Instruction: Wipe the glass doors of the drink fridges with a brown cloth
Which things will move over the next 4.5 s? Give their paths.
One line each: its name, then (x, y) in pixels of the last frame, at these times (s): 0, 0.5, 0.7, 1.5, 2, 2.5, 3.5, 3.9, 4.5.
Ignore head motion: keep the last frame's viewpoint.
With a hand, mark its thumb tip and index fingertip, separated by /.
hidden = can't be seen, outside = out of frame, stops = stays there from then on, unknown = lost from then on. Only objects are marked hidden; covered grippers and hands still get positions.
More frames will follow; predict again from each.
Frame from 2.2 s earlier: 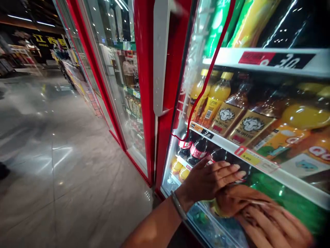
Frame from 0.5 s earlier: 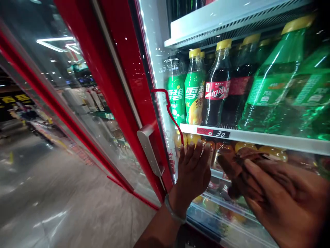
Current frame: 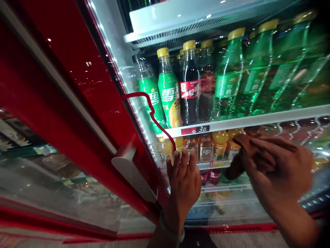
brown cloth: (254, 153) (270, 148) (251, 164) outside outside outside outside outside outside
left hand: (193, 170)/(193, 155) (219, 171)/(221, 152) (248, 178)/(246, 154) (267, 160)/(282, 137) (294, 152)/(305, 129) (291, 144)/(302, 124) outside outside outside
right hand: (244, 153)/(253, 139) (263, 149)/(279, 135) (245, 163)/(247, 153) (316, 135)/outside outside outside outside outside outside

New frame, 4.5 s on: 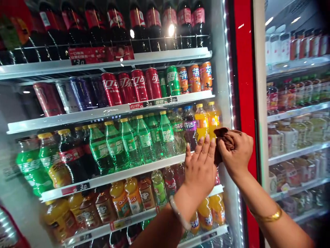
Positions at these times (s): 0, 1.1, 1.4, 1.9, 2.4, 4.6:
brown cloth: (223, 141) (217, 127) (224, 113) (217, 114) (212, 106) (108, 126)
left hand: (210, 162)/(213, 141) (214, 135)/(215, 109) (202, 135)/(204, 110) (194, 133)/(192, 112) (178, 131)/(175, 110) (89, 155)/(81, 132)
right hand: (220, 141)/(224, 136) (210, 129)/(208, 118) (219, 113)/(223, 105) (213, 117)/(214, 106) (203, 105)/(208, 96) (104, 132)/(102, 124)

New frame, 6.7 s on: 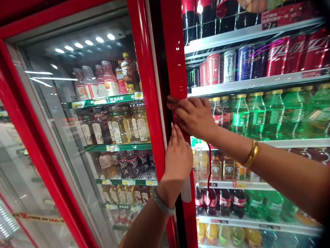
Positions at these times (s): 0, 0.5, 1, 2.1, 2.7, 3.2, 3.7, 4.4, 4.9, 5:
brown cloth: (175, 107) (176, 137) (178, 167) hidden hidden hidden hidden hidden hidden hidden
red-framed glass fridge door: (258, 145) (258, 145) (270, 153) outside hidden hidden hidden hidden hidden hidden
left hand: (186, 144)/(181, 126) (186, 165)/(172, 147) (196, 171)/(191, 160) unknown
right hand: (180, 116)/(177, 112) (179, 140)/(176, 133) (179, 174)/(178, 165) unknown

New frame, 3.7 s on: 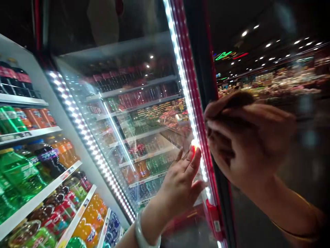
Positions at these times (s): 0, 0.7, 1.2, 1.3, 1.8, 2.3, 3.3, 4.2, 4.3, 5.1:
brown cloth: (227, 114) (158, 89) (139, 36) (143, 59) (140, 40) (151, 57) (143, 56) (123, 64) (120, 65) (114, 93)
red-framed glass fridge door: (147, 138) (133, 137) (131, 133) stops
left hand: (207, 185)/(200, 150) (169, 114)/(160, 91) (156, 84)/(145, 63) (155, 80)/(147, 59) (155, 80)/(155, 65) (150, 71)/(144, 54) (130, 82)/(128, 66) (116, 90)/(114, 74) (115, 90)/(113, 75) (111, 98)/(107, 86)
right hand: (204, 139)/(196, 125) (166, 101)/(165, 97) (143, 53)/(137, 41) (149, 70)/(143, 58) (144, 50)/(142, 42) (154, 67)/(147, 53) (144, 66)/(140, 51) unknown

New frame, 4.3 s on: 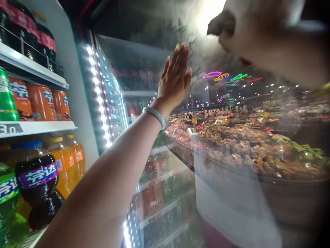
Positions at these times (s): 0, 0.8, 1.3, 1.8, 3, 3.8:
brown cloth: (222, 25) (181, 78) (170, 90) (155, 98) (137, 101) (142, 146)
left hand: (186, 73)/(187, 51) (169, 88)/(167, 69) (157, 95)/(155, 76) (149, 102)/(149, 84) (137, 126)/(133, 111) (139, 157)/(132, 144)
right hand: (207, 37)/(224, 16) (185, 89)/(177, 79) (170, 101)/(165, 94) (158, 109)/(153, 100) (136, 110)/(137, 105) (142, 156)/(137, 154)

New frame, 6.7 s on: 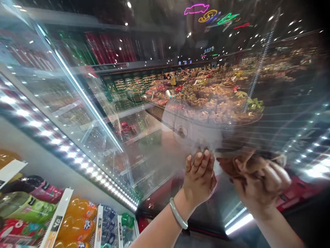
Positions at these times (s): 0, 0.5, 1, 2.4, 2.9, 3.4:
brown cloth: (242, 161) (229, 165) hidden (132, 165) (145, 177) (189, 196)
left hand: (212, 173)/(212, 156) (202, 175)/(203, 157) (171, 174)/(165, 160) (127, 179)/(117, 168) (148, 188)/(138, 174) (182, 202)/(171, 185)
right hand: (228, 170)/(232, 168) (221, 170)/(224, 170) unknown

